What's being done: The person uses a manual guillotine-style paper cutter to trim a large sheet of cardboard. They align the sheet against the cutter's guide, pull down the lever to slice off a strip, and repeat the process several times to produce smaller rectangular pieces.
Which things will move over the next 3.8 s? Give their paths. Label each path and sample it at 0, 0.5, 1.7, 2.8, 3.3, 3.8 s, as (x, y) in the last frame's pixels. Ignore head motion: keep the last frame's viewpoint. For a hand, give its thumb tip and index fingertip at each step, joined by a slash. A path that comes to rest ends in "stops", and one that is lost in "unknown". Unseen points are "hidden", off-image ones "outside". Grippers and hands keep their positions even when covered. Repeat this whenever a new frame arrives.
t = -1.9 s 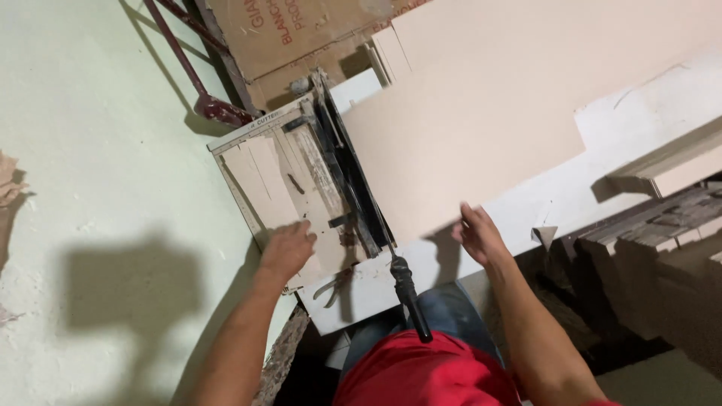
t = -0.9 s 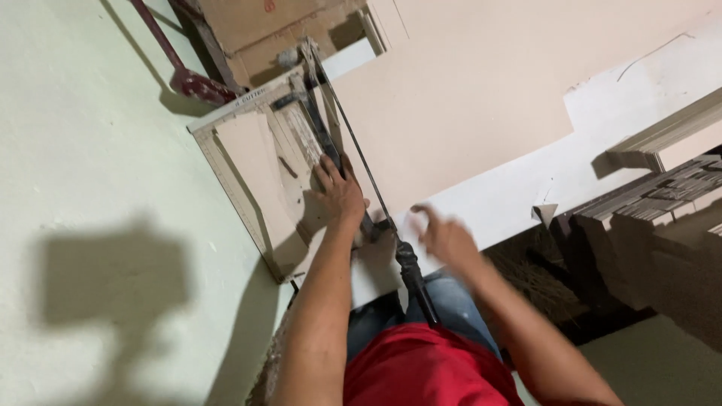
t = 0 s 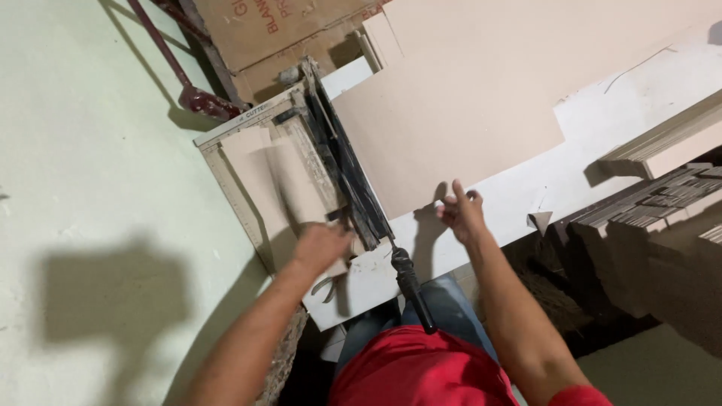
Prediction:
cutter lever with black handle: (400, 259) (400, 259) (400, 259) (397, 252) (399, 240) (405, 261)
large beige cardboard sheet: (446, 124) (441, 138) (427, 136) stops
beige cardboard strip: (300, 192) (260, 187) hidden hidden hidden hidden
beige cardboard strip: hidden hidden (318, 184) (266, 192) (266, 192) hidden
beige cardboard strip: hidden hidden hidden hidden (348, 161) (321, 183)
left hand: (334, 243)/(340, 246) (361, 219)/(342, 179) (358, 244)/(358, 247) (369, 217)/(344, 165) (370, 213)/(345, 165) (361, 239)/(363, 241)
right hand: (453, 184)/(470, 193) (437, 203)/(436, 205) (452, 190)/(474, 192) (387, 299)/(402, 243) (414, 274)/(407, 236) (440, 202)/(452, 199)

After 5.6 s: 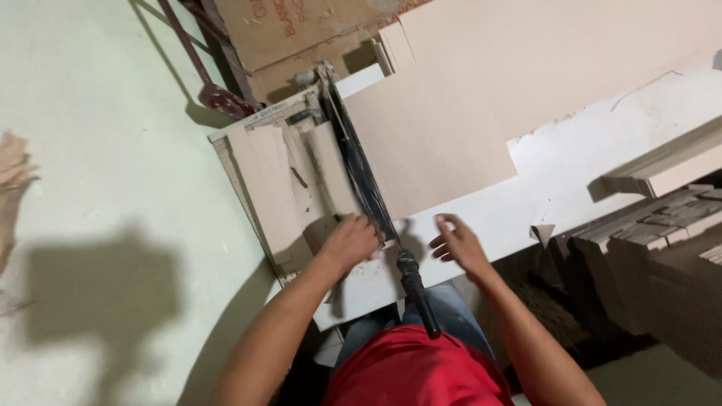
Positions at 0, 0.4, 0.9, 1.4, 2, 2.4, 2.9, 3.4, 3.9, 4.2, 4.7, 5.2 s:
large beige cardboard sheet: (426, 141) (426, 141) (418, 144) (416, 149) (416, 149) (418, 146) (407, 143) (410, 150) (410, 150) (410, 150) (413, 145) (399, 151)
beige cardboard strip: (333, 175) (271, 176) (277, 177) (277, 177) (277, 177) hidden hidden hidden hidden hidden hidden hidden
beige cardboard strip: hidden hidden hidden hidden (349, 154) (285, 179) (279, 187) (279, 187) (279, 187) (279, 187) hidden hidden
beige cardboard strip: hidden hidden hidden hidden hidden hidden hidden hidden (354, 160) (354, 160) (331, 192) (278, 182)
left hand: (372, 241)/(371, 241) (315, 210)/(270, 182) (313, 197)/(273, 172) (372, 216)/(346, 174) (375, 211)/(367, 182) (335, 240)/(336, 239) (377, 216)/(352, 171) (374, 218)/(354, 173) (380, 219)/(354, 172) (378, 217)/(354, 174) (337, 247)/(342, 249) (355, 216)/(346, 179)
right hand: (437, 221)/(435, 219) (446, 194)/(461, 201) (433, 208)/(432, 217) (415, 228)/(416, 226) (397, 291)/(409, 246) (448, 195)/(459, 202) (430, 206)/(431, 211) (398, 284)/(407, 244) (408, 275)/(409, 241) (403, 280)/(409, 241) (445, 195)/(455, 203) (425, 207)/(424, 215)

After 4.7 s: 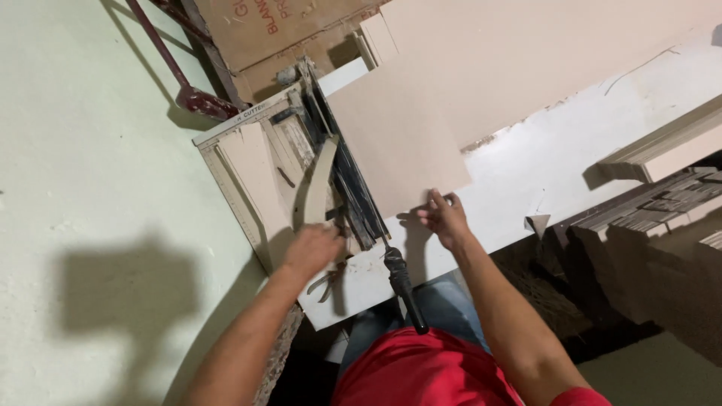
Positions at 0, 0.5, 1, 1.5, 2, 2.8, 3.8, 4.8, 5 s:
cutter lever with black handle: (394, 259) (394, 259) (390, 252) (392, 238) (395, 259) stops
large beige cardboard sheet: (400, 138) (385, 145) (386, 143) (386, 143) (386, 143) (372, 149) (377, 147) stops
beige cardboard strip: (318, 189) (259, 183) (259, 183) (259, 183) hidden hidden hidden hidden hidden
beige cardboard strip: hidden hidden hidden (343, 158) (319, 184) (258, 174) (262, 185) (262, 185) hidden
beige cardboard strip: hidden hidden hidden hidden hidden hidden hidden (344, 161) (326, 178)
left hand: (327, 245)/(332, 247) (341, 214)/(330, 177) (364, 212)/(337, 170) (361, 211)/(337, 163) (359, 236)/(357, 241) (276, 187)/(235, 177) (366, 216)/(339, 168) (372, 221)/(374, 208) (358, 239)/(356, 239)
right hand: (434, 188)/(446, 196) (414, 201)/(414, 209) (375, 289)/(393, 237) (401, 270)/(400, 235) (420, 206)/(429, 211) (407, 202)/(407, 213) (405, 202)/(404, 213) (392, 260)/(396, 233) (420, 199)/(437, 178)

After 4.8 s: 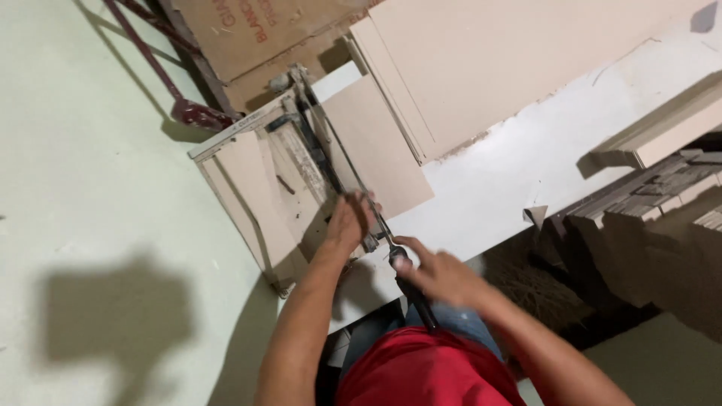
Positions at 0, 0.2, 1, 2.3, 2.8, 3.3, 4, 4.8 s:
large beige cardboard sheet: (375, 149) (371, 148) (364, 157) (363, 148) (368, 154) (371, 177) (355, 161) (358, 149)
beige cardboard strip: (342, 167) (324, 185) (258, 200) hidden hidden hidden hidden hidden
beige cardboard strip: hidden hidden hidden (285, 186) (254, 188) (255, 191) (255, 191) hidden
left hand: (373, 225)/(374, 212) (360, 244)/(358, 244) (370, 214)/(338, 174) (355, 256)/(358, 246) (320, 233)/(315, 225) (346, 215)/(338, 192) (364, 214)/(336, 172) (367, 242)/(367, 233)
right hand: (398, 263)/(400, 236) (419, 200)/(434, 178) (404, 197)/(406, 177) (385, 204)/(407, 174) (389, 217)/(412, 169) (402, 212)/(401, 198) (391, 242)/(397, 202) (391, 208)/(401, 206)

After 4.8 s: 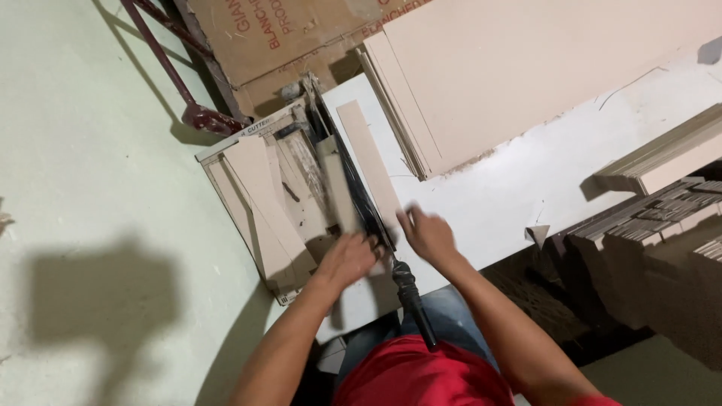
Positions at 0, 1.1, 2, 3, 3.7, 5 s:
large beige cardboard sheet: (536, 65) (536, 65) (536, 65) (536, 65) (598, 24) (571, 96)
beige cardboard strip: (340, 192) (264, 199) (264, 199) hidden hidden hidden
beige cardboard strip: hidden hidden (342, 168) (272, 204) (256, 193) hidden
left hand: (371, 254)/(372, 245) (371, 227)/(345, 185) (369, 232)/(373, 218) (295, 231)/(259, 204) (454, 136)/(412, 122) (367, 207)/(360, 205)
right hand: (398, 222)/(408, 220) (387, 213)/(380, 200) (407, 299)/(415, 257) (515, 365)/(519, 357) (484, 169)/(486, 137) (505, 198)/(508, 199)

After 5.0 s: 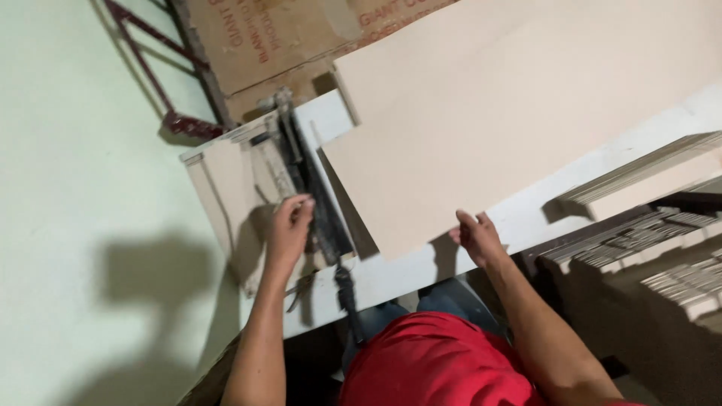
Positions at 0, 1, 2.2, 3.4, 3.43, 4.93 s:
large beige cardboard sheet: (530, 118) (473, 135) (429, 143) (470, 148) stops
beige cardboard strip: hidden hidden (314, 183) (225, 183) stops
left hand: (309, 202)/(308, 199) (326, 209)/(310, 173) (342, 233)/(338, 235) (278, 211)/(260, 181) (287, 211)/(270, 181) (318, 207)/(330, 202)
right hand: (460, 210)/(465, 212) (407, 213)/(407, 216) (340, 246)/(346, 237) (407, 226)/(415, 231) (402, 224)/(408, 229) (363, 249)/(371, 245)

